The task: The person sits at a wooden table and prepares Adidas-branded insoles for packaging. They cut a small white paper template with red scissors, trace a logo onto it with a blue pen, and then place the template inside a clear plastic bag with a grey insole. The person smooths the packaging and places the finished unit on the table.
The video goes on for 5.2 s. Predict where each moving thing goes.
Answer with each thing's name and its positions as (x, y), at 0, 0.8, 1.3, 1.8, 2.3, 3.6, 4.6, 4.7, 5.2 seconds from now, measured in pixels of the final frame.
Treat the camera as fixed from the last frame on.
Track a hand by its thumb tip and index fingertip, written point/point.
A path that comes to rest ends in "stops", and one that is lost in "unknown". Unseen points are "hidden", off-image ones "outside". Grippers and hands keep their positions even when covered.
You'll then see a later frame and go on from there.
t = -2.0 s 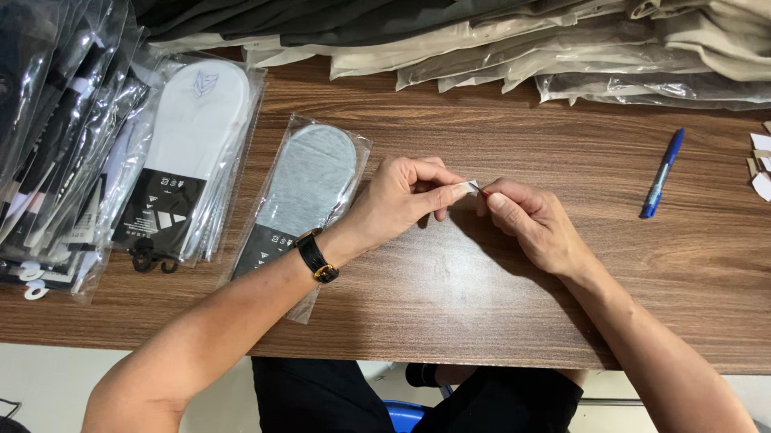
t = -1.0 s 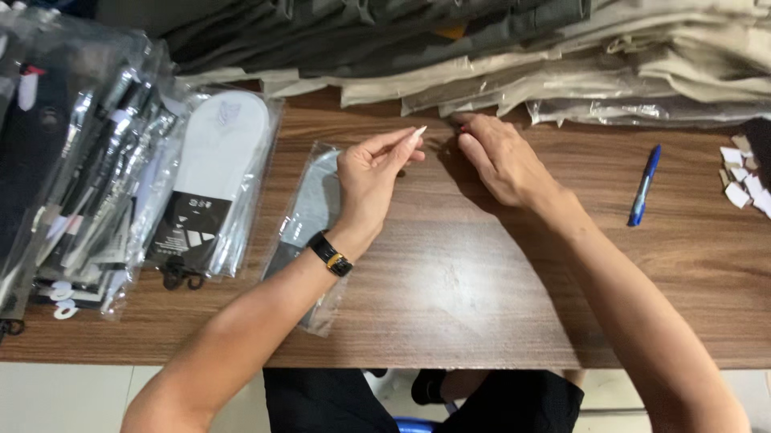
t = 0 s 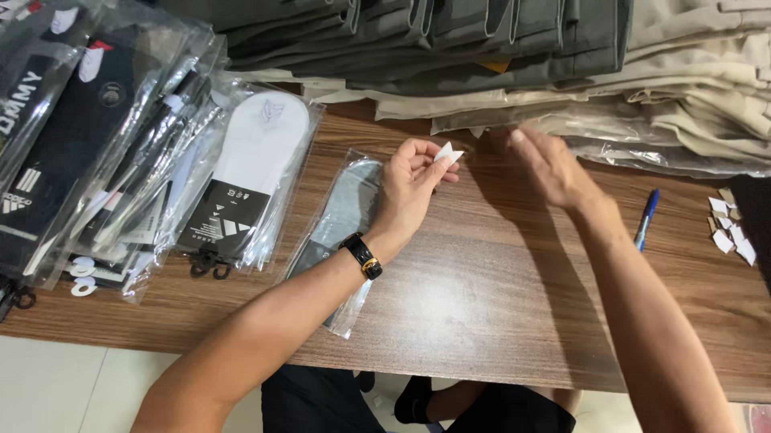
small white paper template: (448, 154) (478, 177) (484, 226) (489, 216) (489, 217) (492, 226) stops
red thread scissors: (511, 137) (565, 238) (573, 246) (607, 228) (625, 229) stops
blue pen: (646, 221) (646, 221) (664, 233) (638, 231) (622, 239) (573, 211) (560, 231) stops
grey insole in clear plastic bag: (340, 231) (340, 231) (340, 231) (340, 231) (343, 192) (341, 183) stops
left hand: (448, 156)/(446, 151) (467, 179)/(473, 177) (467, 213)/(479, 201) (466, 234)/(495, 216) (411, 236)/(388, 173) (486, 320)/(487, 232) (489, 310)/(485, 230) stops
right hand: (520, 129)/(518, 150) (559, 248)/(570, 221) (665, 243)/(678, 221) (625, 265)/(623, 225) (633, 258)/(610, 237) (525, 214)/(531, 214) (504, 229)/(519, 225) stops

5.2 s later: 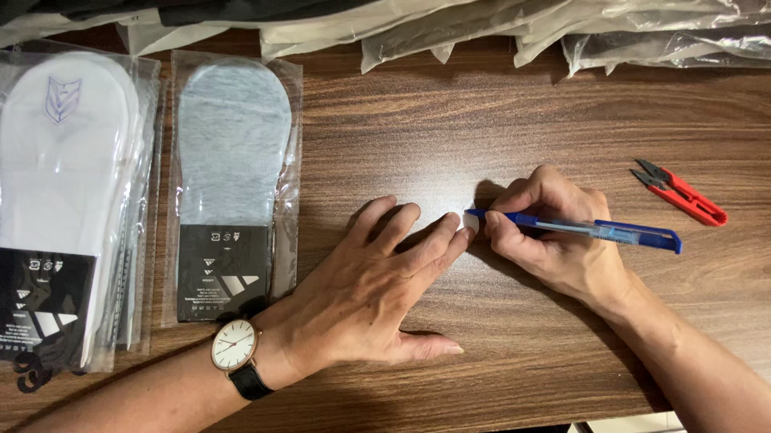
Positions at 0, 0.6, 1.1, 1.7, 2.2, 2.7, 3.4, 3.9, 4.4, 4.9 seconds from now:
blue pen: (573, 229) (574, 227) (579, 222) (582, 212) (585, 210) (583, 210) (586, 214) (588, 218) (586, 222) (584, 227)
right hand: (491, 218)/(513, 212) (491, 218)/(513, 208) (495, 210)/(520, 206) (502, 207)/(520, 203) (503, 206)/(524, 204) (501, 205)/(521, 203) (501, 215)/(521, 212) (500, 223)/(520, 220) (500, 231)/(521, 228) (501, 239)/(522, 235)

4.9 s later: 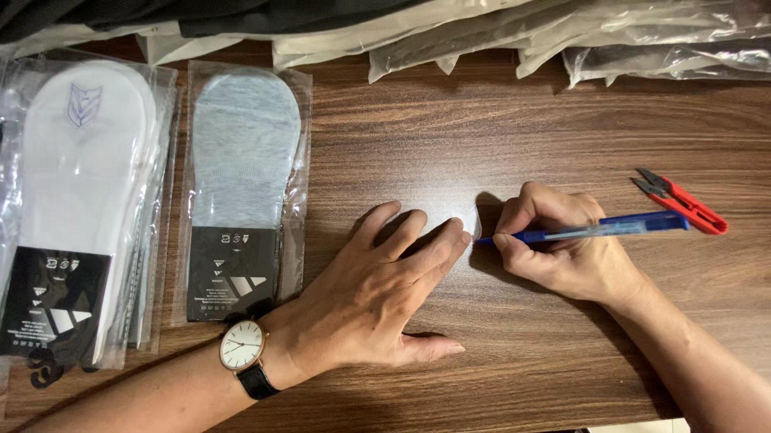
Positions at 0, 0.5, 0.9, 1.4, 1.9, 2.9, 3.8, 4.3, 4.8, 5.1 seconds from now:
small white paper template: (465, 225) (466, 236) (473, 243) (471, 239) (469, 241) stops
blue pen: (582, 231) (580, 223) (575, 227) (579, 220) (573, 222) (560, 225) (560, 231) (560, 236) stops
left hand: (457, 358)/(453, 241) (454, 367)/(456, 247) (451, 371)/(457, 260) stops
right hand: (500, 242)/(521, 239) (505, 224)/(517, 215) (499, 231)/(514, 229) (501, 230)/(515, 227) (493, 229)/(509, 226) (485, 229)/(500, 224) (483, 235)/(498, 228) (486, 240)/(498, 233) (483, 246)/(495, 239) (481, 249)/(495, 241)

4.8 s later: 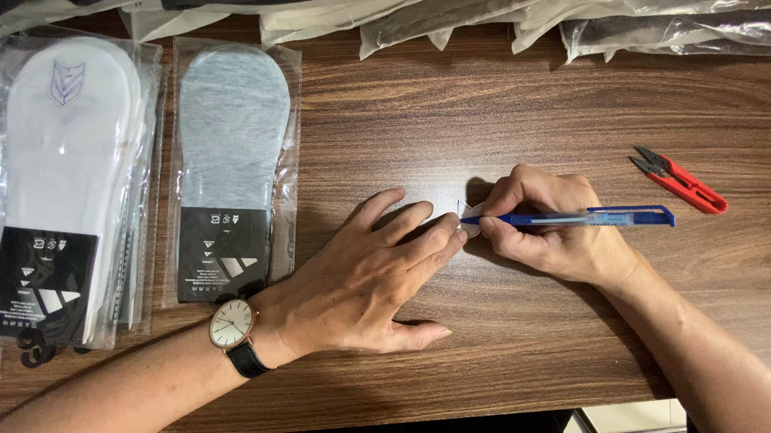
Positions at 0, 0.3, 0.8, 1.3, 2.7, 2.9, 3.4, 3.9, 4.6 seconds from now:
left hand: (445, 347)/(454, 239) (445, 347)/(456, 237) (409, 275)/(452, 204) (414, 279)/(454, 204) (412, 290)/(450, 228) stops
right hand: (487, 228)/(501, 220) (485, 230)/(501, 222) (484, 227)/(499, 219) (485, 231)/(503, 225) (504, 229)/(516, 218) (493, 234)/(508, 226) (488, 234)/(506, 224) (489, 229)/(507, 219) (498, 212)/(520, 207)

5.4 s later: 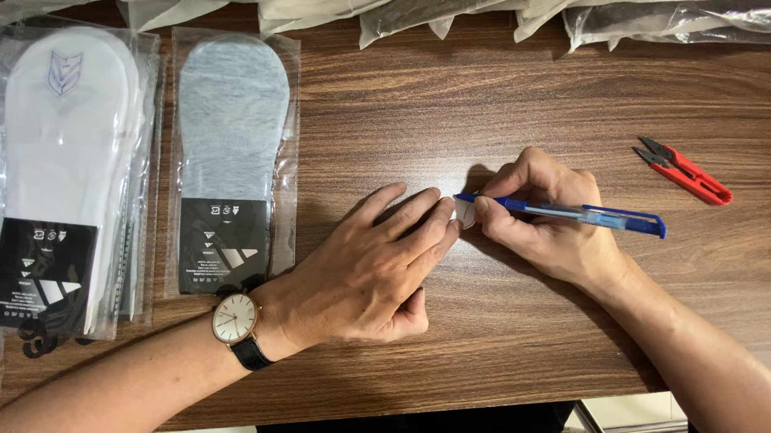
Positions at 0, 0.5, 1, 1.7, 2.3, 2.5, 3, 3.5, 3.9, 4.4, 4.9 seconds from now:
blue pen: (561, 210) (558, 209) (568, 214) (588, 217) (577, 229) (577, 229) (582, 222) (583, 219) (565, 223) (560, 218) (565, 224)
left hand: (414, 289)/(448, 224) (414, 289)/(449, 224) (415, 288)/(449, 225) (413, 289)/(451, 225) (415, 289)/(454, 225) (415, 289)/(454, 225) (414, 291)/(453, 227) (415, 293)/(454, 226) (418, 305)/(450, 229) stops
right hand: (480, 205)/(502, 197) (478, 205)/(499, 200) (485, 213)/(501, 207) (499, 216)/(520, 210) (492, 228)/(513, 220) (493, 226)/(514, 219) (498, 212)/(522, 207) (501, 207)/(524, 202) (485, 219)/(505, 209) (480, 213)/(501, 205) (485, 220)/(502, 212)

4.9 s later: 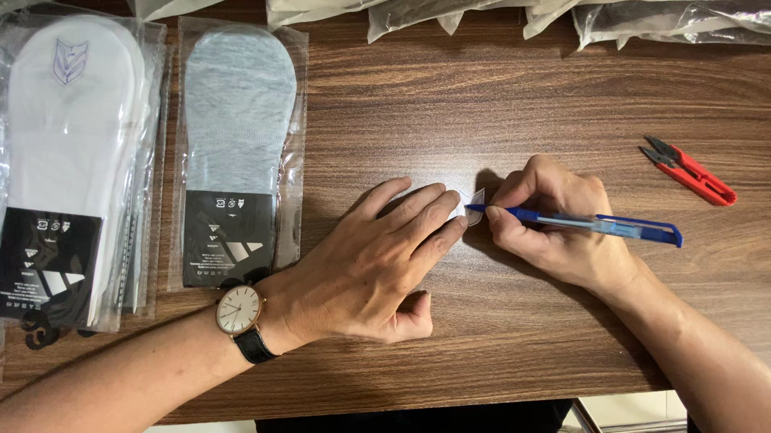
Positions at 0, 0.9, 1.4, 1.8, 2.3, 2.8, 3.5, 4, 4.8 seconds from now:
blue pen: (573, 221) (589, 220) (581, 222) (582, 217) (576, 214) (572, 213) (571, 213) (579, 213) (576, 216)

